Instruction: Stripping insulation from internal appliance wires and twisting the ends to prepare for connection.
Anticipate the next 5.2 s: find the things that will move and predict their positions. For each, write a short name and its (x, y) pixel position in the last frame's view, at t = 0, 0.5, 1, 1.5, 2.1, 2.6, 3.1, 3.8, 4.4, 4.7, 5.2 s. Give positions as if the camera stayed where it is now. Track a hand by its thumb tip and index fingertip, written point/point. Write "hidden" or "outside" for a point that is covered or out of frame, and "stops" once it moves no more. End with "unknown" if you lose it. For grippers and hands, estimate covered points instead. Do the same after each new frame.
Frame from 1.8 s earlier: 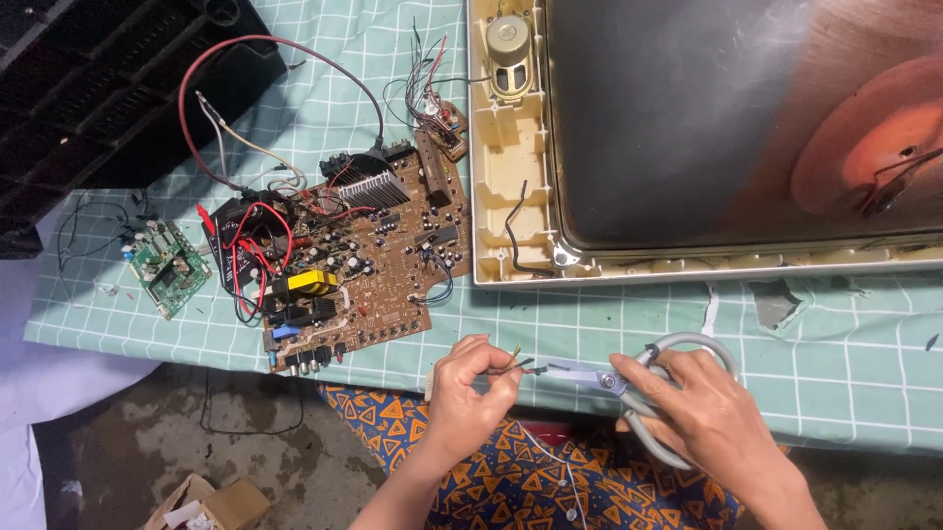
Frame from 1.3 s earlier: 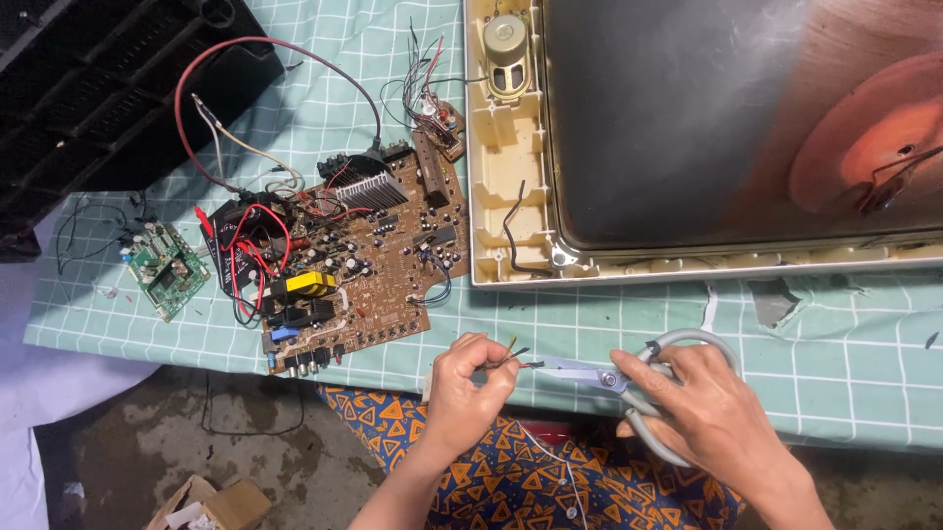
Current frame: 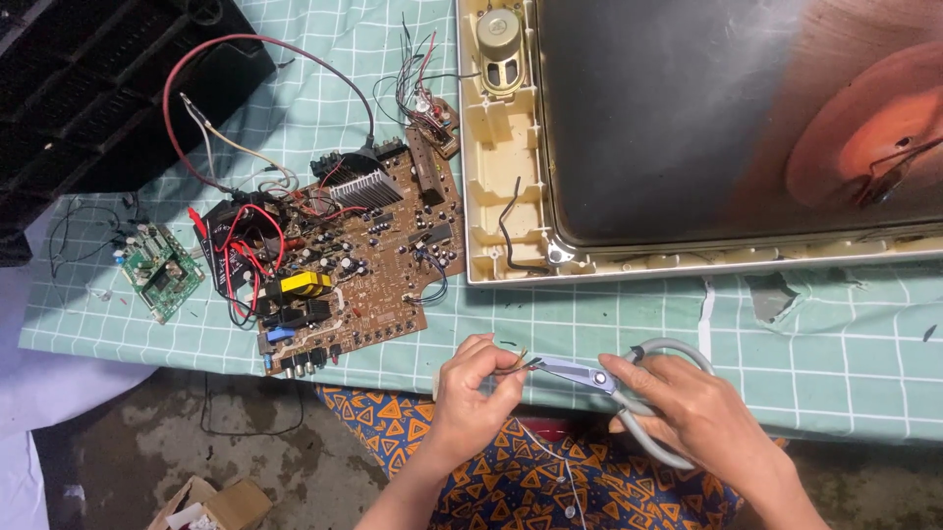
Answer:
grey-handled scissors: (619, 386) (629, 415) (620, 429) (611, 358) (609, 340) stops
multicoloured wire bundle with white connector: (501, 372) (488, 378) (483, 388) (480, 366) (523, 371) (533, 372) (545, 389) (479, 371) (520, 360) (518, 362) (529, 368)
left hand: (520, 371)/(518, 378) (519, 385)/(532, 390) (521, 403)/(528, 400) (496, 360)/(504, 367) (540, 371)/(548, 379) (549, 372)/(552, 377) (554, 382)/(558, 378) (487, 359)/(500, 351) (532, 360)/(548, 384) (517, 360)/(554, 355) (548, 372)/(551, 347)
right hand: (616, 428)/(606, 361) (625, 458)/(598, 384) (631, 461)/(577, 420) (622, 386)/(613, 335) (578, 391)/(573, 349) (569, 375)/(567, 375) (582, 397)/(596, 407) (687, 440)/(703, 436) (589, 351)/(593, 363) (596, 344)/(593, 344) (589, 343)/(609, 367)

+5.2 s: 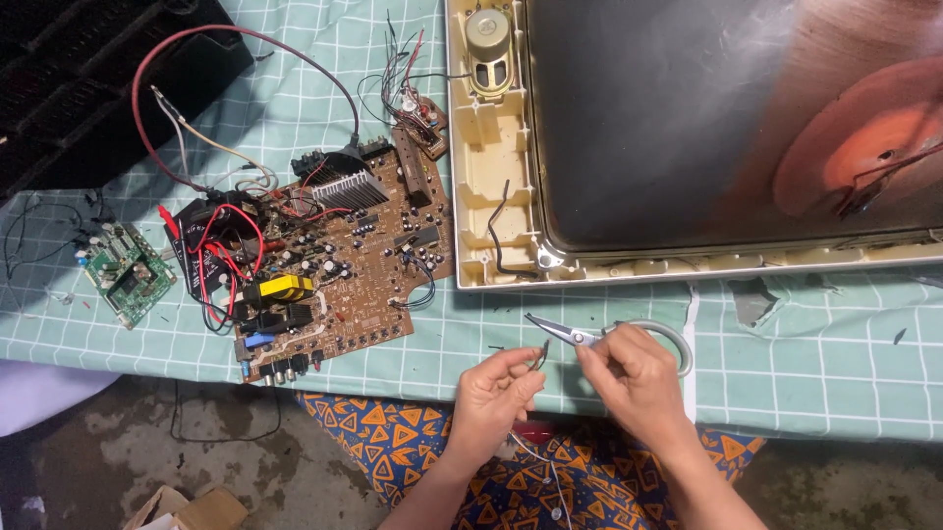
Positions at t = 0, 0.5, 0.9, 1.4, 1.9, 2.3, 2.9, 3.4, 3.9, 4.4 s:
multicoloured wire bundle with white connector: (520, 374) (538, 374) (539, 377) (534, 380) (519, 385) (544, 455) (509, 396) (520, 398) stops
left hand: (540, 378)/(542, 352) (545, 377)/(549, 373) (549, 384)/(543, 384) (548, 382)/(556, 378) (534, 384)/(538, 391) (545, 461)/(534, 464) (518, 398)/(515, 399) (533, 400)/(529, 399) (539, 400)/(537, 405) (538, 396)/(536, 409)
right hand: (581, 348)/(601, 372) (552, 372)/(554, 369) (556, 374)/(561, 385) (562, 374)/(563, 378) (549, 390)/(543, 370) (576, 458)/(583, 467) (559, 398)/(552, 375) (565, 390)/(558, 384) (571, 382)/(571, 389) (584, 372)/(578, 365)

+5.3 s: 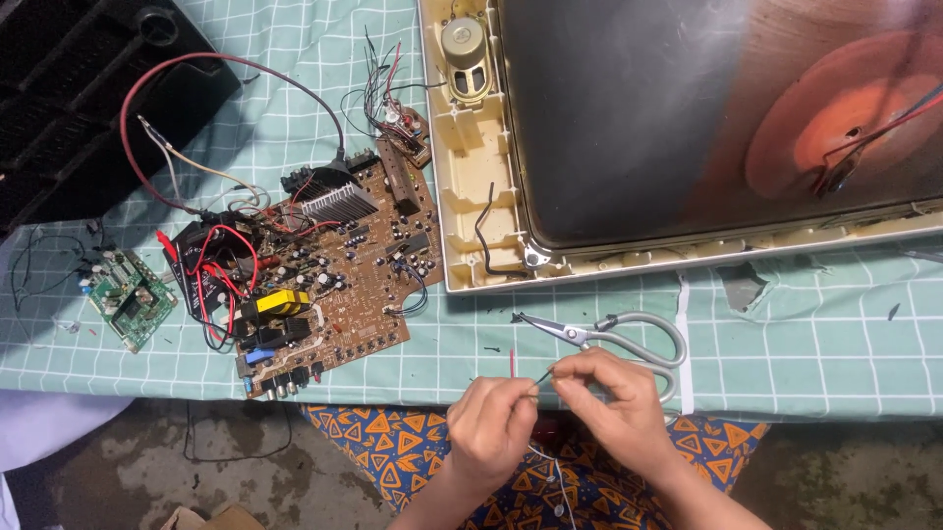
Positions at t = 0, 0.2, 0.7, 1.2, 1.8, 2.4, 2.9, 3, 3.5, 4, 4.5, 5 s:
grey-handled scissors: (595, 342) (595, 342) (595, 342) (595, 342) (595, 342) (595, 342) (595, 342) (595, 342) (595, 342) (592, 362) (575, 411) (556, 418)
multicoloured wire bundle with white connector: (525, 392) (534, 394) (539, 394) (523, 386) (527, 388) (529, 385) (501, 400) (493, 392) (490, 378) (487, 373) (492, 380) (497, 383)
left hand: (525, 389)/(529, 386) (536, 400)/(536, 388) (532, 395)/(538, 385) (530, 388)/(532, 389) (533, 388)/(535, 403) (542, 383)/(544, 393) (509, 400)/(505, 429) (502, 390)/(506, 407) (499, 372)/(506, 382) (495, 369)/(501, 371) stops
right hand: (556, 383)/(552, 372) (554, 382)/(547, 380) (558, 379)/(545, 382) (549, 388)/(541, 367) (549, 385)/(543, 386) (561, 365)/(562, 375) (668, 316)/(658, 313) (609, 329)/(626, 345) (618, 371)/(610, 317) (612, 395)/(620, 332) (569, 451)/(571, 364) (545, 473)/(552, 367)

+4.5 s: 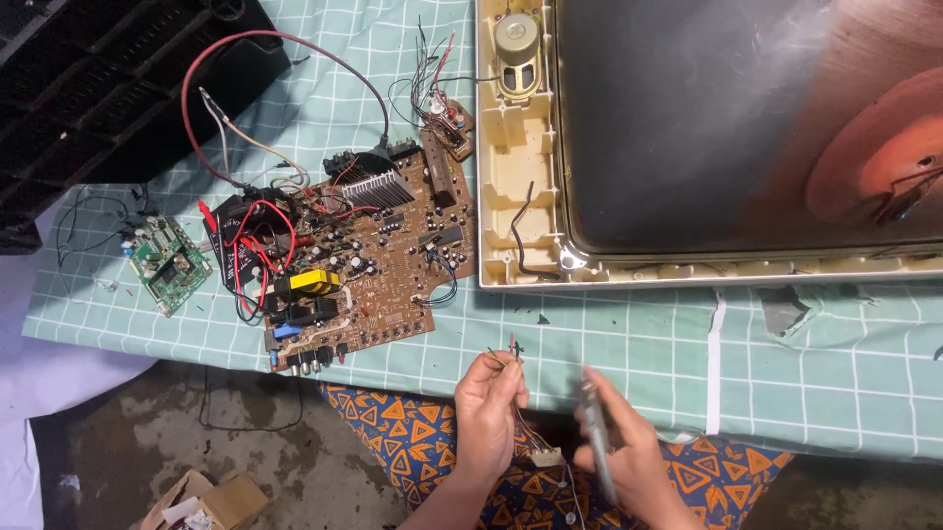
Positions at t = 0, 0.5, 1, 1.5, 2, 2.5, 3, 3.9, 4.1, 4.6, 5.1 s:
grey-handled scissors: (594, 420) (575, 424) (559, 423) (558, 426) (563, 424) (565, 424) (562, 425) (605, 413) (596, 419) (583, 418) (577, 421)
multicoloured wire bundle with white connector: (513, 380) (518, 383) (523, 384) (526, 386) (531, 387) (533, 387) (531, 387) (509, 375) (503, 376) (494, 372) (489, 374)
left hand: (514, 367)/(520, 365) (519, 373)/(525, 368) (529, 380)/(531, 373) (533, 384)/(534, 375) (537, 385)/(543, 377) (537, 386)/(543, 381) (536, 385)/(540, 384) (522, 376)/(524, 377) (519, 375)/(520, 377) (502, 369)/(509, 363) (504, 368)/(504, 366)
right hand: (582, 459)/(592, 371) (558, 478)/(573, 373) (548, 480)/(555, 379) (539, 468)/(555, 376) (534, 455)/(556, 377) (533, 450)/(549, 383) (534, 447)/(546, 392) (576, 467)/(608, 372) (570, 466)/(602, 377) (559, 458)/(590, 378) (555, 458)/(585, 380)

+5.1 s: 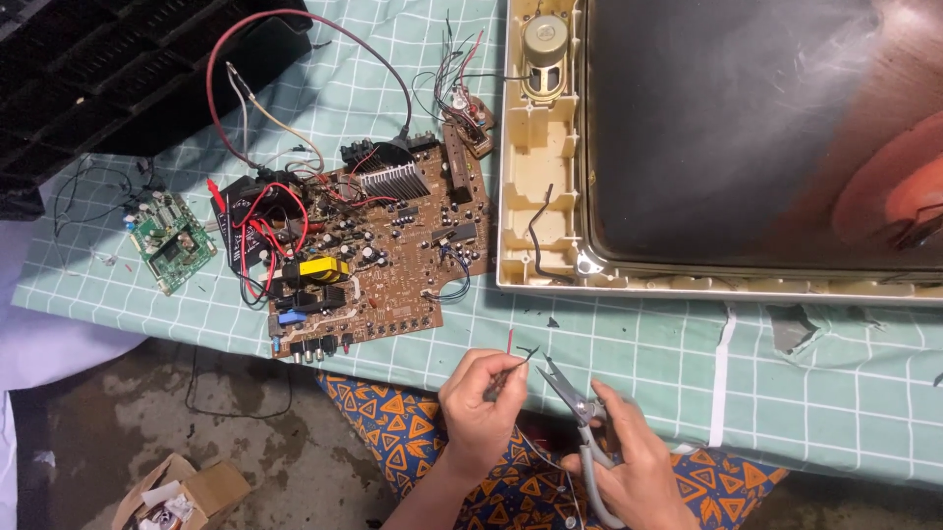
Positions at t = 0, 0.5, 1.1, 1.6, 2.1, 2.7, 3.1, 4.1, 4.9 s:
right hand: (561, 460)/(594, 384) (567, 455)/(603, 380) (565, 453)/(601, 383) (563, 449)/(598, 380) (561, 449)/(594, 378) (556, 451)/(590, 380) (554, 451)/(589, 379) (549, 449)/(584, 380) (547, 447)/(582, 379)

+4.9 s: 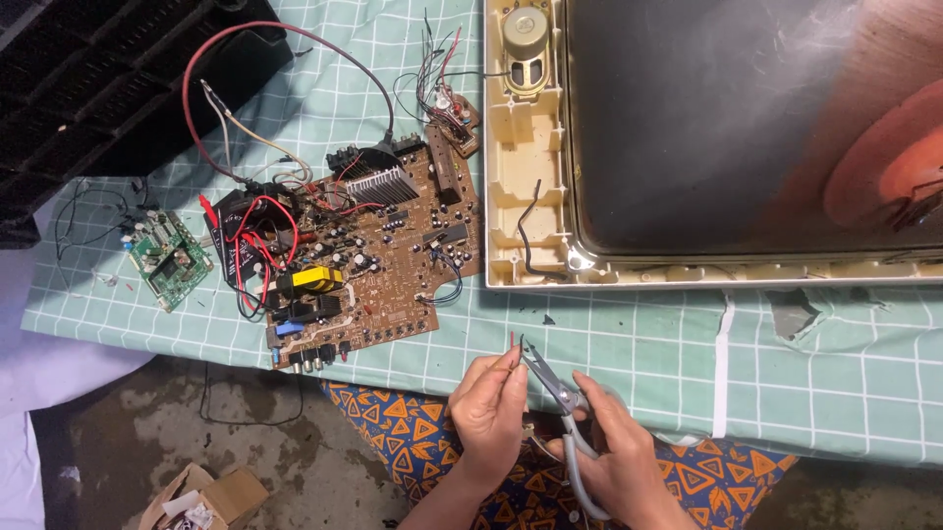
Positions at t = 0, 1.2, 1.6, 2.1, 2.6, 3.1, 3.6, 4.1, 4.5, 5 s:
grey-handled scissors: (570, 414) (568, 416) (566, 416) (565, 415) (564, 414) (569, 415) (615, 360) stops
multicoloured wire bundle with white connector: (511, 368) (510, 368) (510, 369) (505, 365) (508, 365) (508, 367) (516, 377) (540, 388) (559, 399) (547, 388)
left hand: (520, 372)/(520, 353) (516, 370)/(518, 354) (514, 369)/(524, 376) (510, 366)/(510, 352) (513, 367)/(518, 355) (515, 368)/(526, 368) (530, 377)/(536, 369) (555, 389)/(561, 380) (571, 402)/(573, 392) (556, 393)/(557, 382)
right hand: (547, 445)/(579, 375) (545, 447)/(575, 379) (542, 446)/(572, 379) (540, 449)/(571, 380) (538, 448)/(571, 378) (545, 444)/(577, 374) (615, 386)/(629, 335) (610, 396)/(616, 356) (591, 400)/(593, 395) (591, 387)/(587, 392)

